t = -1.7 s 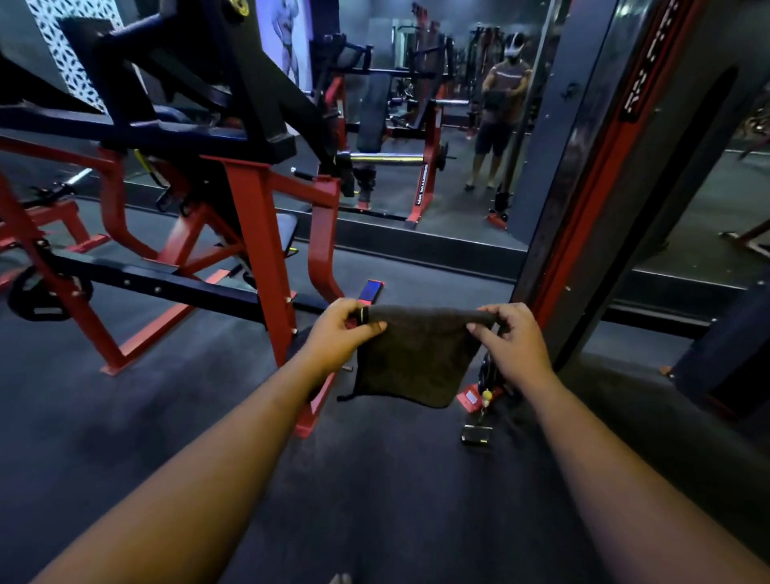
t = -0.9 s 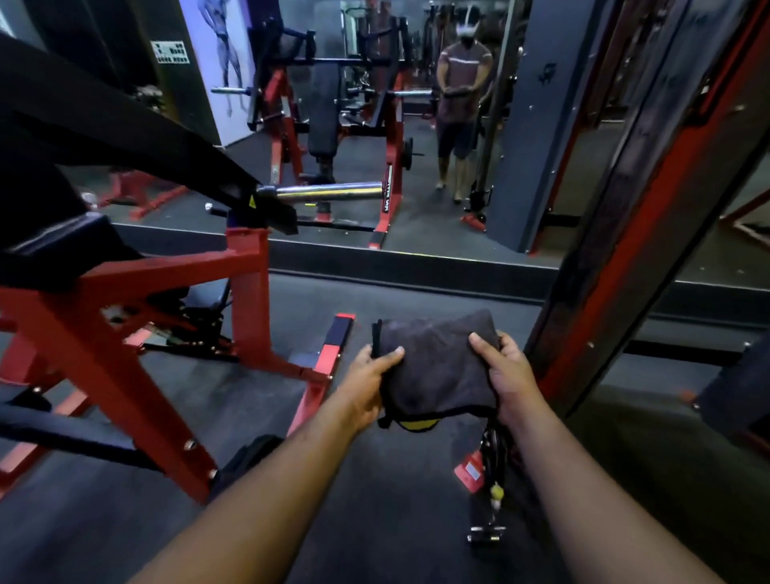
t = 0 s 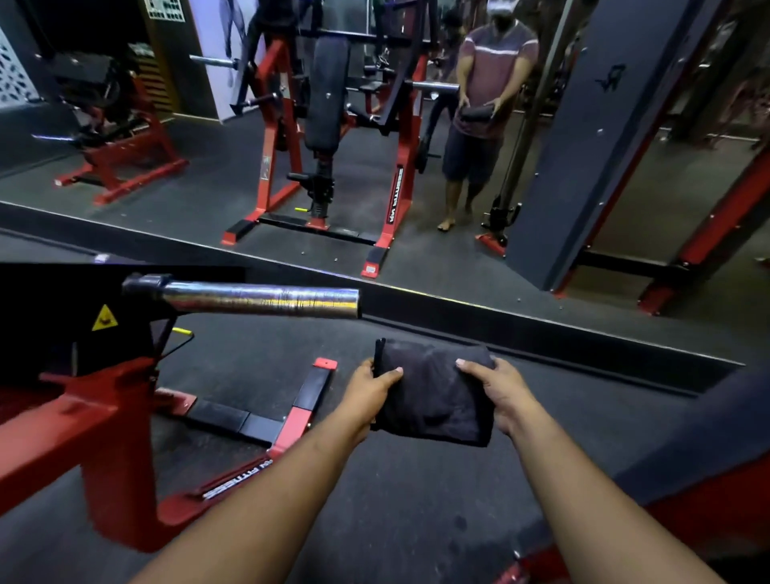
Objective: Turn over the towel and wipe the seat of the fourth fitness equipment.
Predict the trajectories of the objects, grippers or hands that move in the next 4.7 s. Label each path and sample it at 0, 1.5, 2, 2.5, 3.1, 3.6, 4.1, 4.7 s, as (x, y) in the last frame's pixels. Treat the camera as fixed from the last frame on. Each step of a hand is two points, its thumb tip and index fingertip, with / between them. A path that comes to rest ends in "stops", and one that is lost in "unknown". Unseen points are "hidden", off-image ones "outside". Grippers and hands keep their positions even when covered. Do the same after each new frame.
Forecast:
dark grey towel: (434, 390) (320, 224) (265, 209) (187, 226) (127, 287) (132, 304) (120, 317) (105, 339)
left hand: (401, 368)/(394, 361) (293, 231)/(295, 237) (241, 212)/(237, 217) (180, 248)/(175, 254) (152, 305)/(151, 318) (146, 324)/(139, 339) stops
right hand: (455, 365)/(457, 362) (322, 206)/(317, 208) (258, 191)/(251, 194) (181, 212)/(172, 211) (151, 278)/(143, 290) (134, 310)/(119, 322) (125, 323)/(107, 334) (110, 345)/(91, 357)

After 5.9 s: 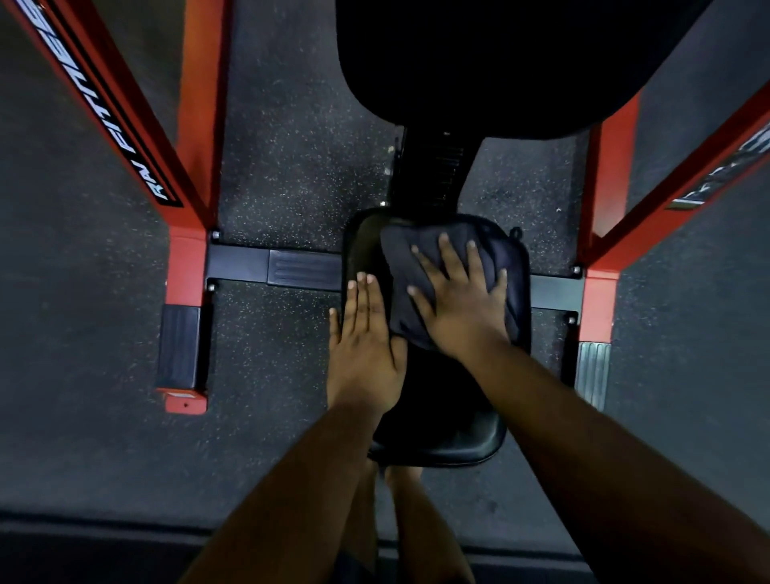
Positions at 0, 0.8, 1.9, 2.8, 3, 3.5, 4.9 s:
dark grey towel: (450, 284) (472, 266) (412, 300) (470, 413) (475, 338) (484, 298) (436, 269)
left hand: (392, 337)/(366, 279) (394, 319)/(364, 279) (370, 406)/(325, 361) (378, 360)/(348, 315) (398, 357)/(359, 313) (396, 354)/(358, 313) (385, 354)/(337, 314)
right hand: (414, 285)/(422, 245) (436, 272)/(429, 231) (351, 313)/(342, 266) (429, 459)/(418, 394) (441, 322)/(446, 276) (454, 272)/(474, 233) (376, 277)/(376, 231)

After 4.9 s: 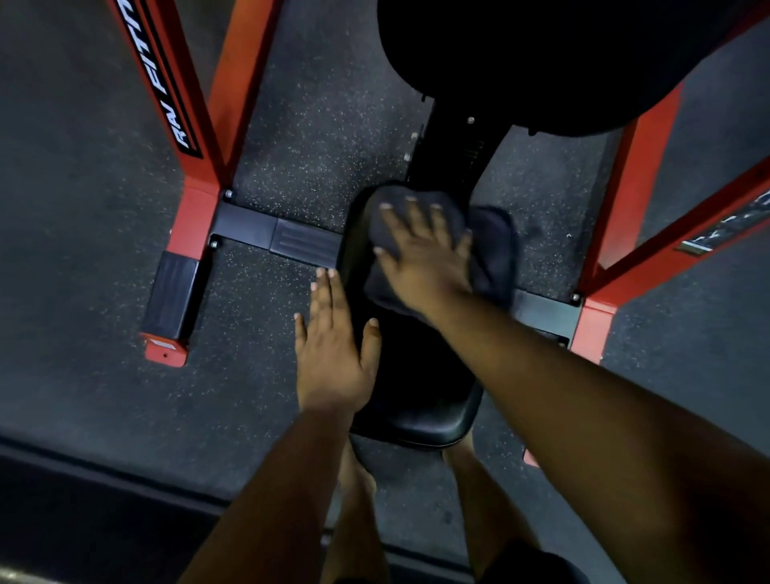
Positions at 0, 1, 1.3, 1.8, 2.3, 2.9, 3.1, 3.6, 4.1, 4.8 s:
dark grey towel: (436, 253) (387, 368) (500, 429) outside hidden hidden hidden hidden hidden hidden
left hand: (368, 321)/(329, 274) (283, 361)/(257, 318) (348, 438)/(313, 386) outside unknown
right hand: (376, 249)/(385, 205) (342, 413)/(325, 358) (462, 450)/(445, 394) outside unknown

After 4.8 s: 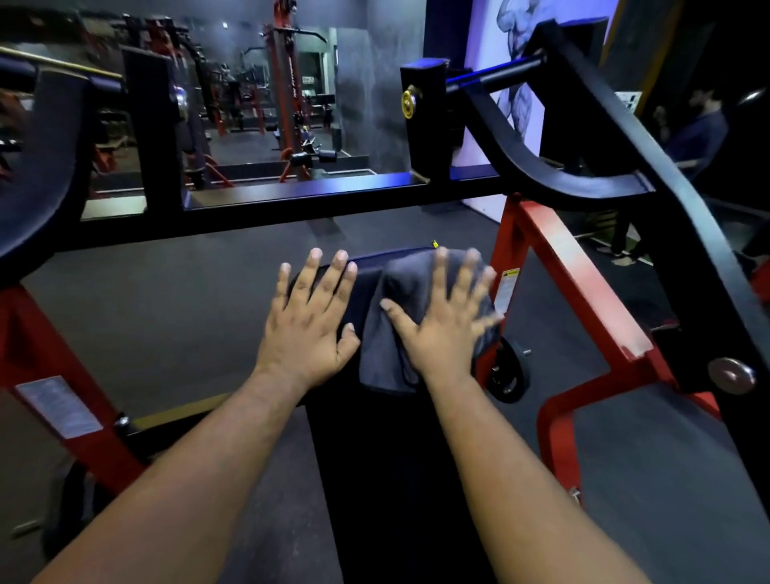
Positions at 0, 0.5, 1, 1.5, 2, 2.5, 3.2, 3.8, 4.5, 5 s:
dark grey towel: (426, 318) (420, 299) (375, 301) (403, 335) (429, 349) (423, 368) (362, 382) (430, 360) (446, 446) (460, 498)
left hand: (344, 328)/(344, 266) (349, 329)/(341, 260) (281, 349)/(265, 290) (331, 351)/(318, 285) (346, 352)/(346, 284) (347, 352)/(347, 284) (316, 354)/(324, 288) (374, 374)/(391, 322) (384, 394)/(407, 343) (428, 487)/(464, 442)
right hand: (387, 301)/(446, 255) (390, 282)/(422, 232) (325, 296)/(355, 243) (375, 336)/(381, 280) (406, 344)/(423, 290) (395, 367)/(419, 311) (315, 375)/(358, 323) (401, 347)/(436, 299) (425, 433)/(471, 405) (434, 486)/(478, 460)

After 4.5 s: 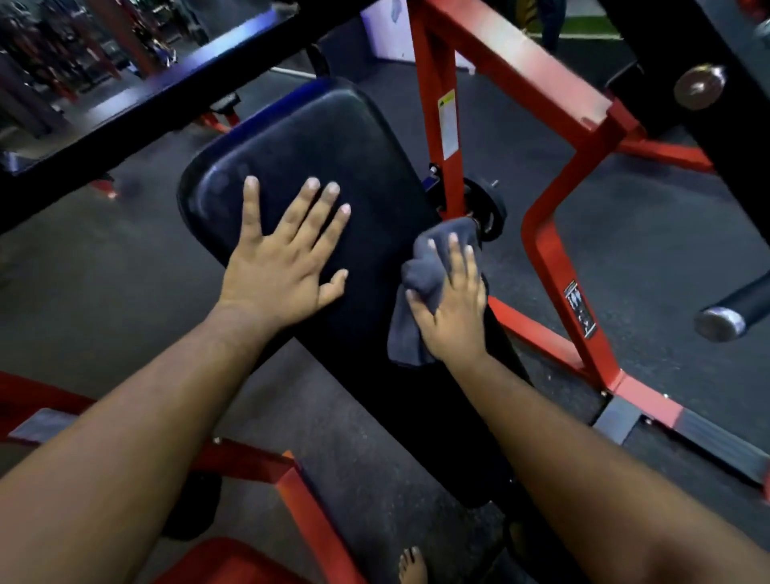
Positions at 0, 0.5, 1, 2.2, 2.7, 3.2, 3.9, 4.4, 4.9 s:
dark grey towel: (433, 289) (467, 329) (522, 407) (498, 427) (502, 458) (505, 450) (452, 422) (355, 271) (258, 218)
left hand: (346, 267)/(345, 202) (431, 333)/(449, 278) (451, 361)/(466, 305) (453, 362)/(466, 305) (456, 362)/(469, 304) (454, 358)/(470, 304) (443, 346)/(462, 301) (288, 310)/(251, 248) (208, 276)/(128, 222)
right hand: (409, 287)/(442, 239) (439, 330)/(471, 289) (522, 387)/(551, 401) (484, 427)/(507, 398) (500, 449)/(526, 445) (516, 437)/(536, 447) (433, 421)/(466, 391) (319, 285)/(329, 226) (221, 267)/(183, 192)

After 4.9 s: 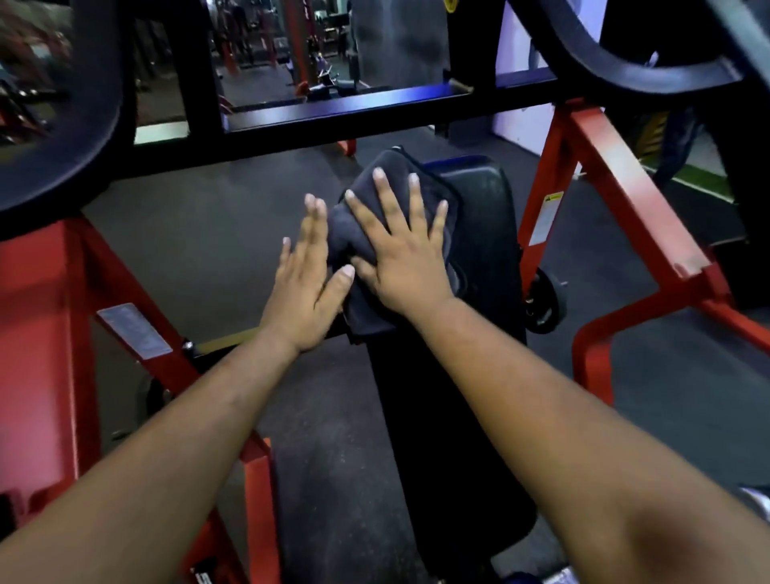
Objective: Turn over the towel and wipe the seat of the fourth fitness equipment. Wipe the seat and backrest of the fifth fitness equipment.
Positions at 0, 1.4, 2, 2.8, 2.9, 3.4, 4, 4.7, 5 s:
dark grey towel: (392, 238) (460, 477) outside outside outside outside outside outside outside
left hand: (349, 266)/(314, 206) (446, 497)/(395, 446) outside outside outside outside outside outside outside
right hand: (348, 262)/(352, 198) (470, 486)/(456, 440) outside outside outside outside outside outside outside

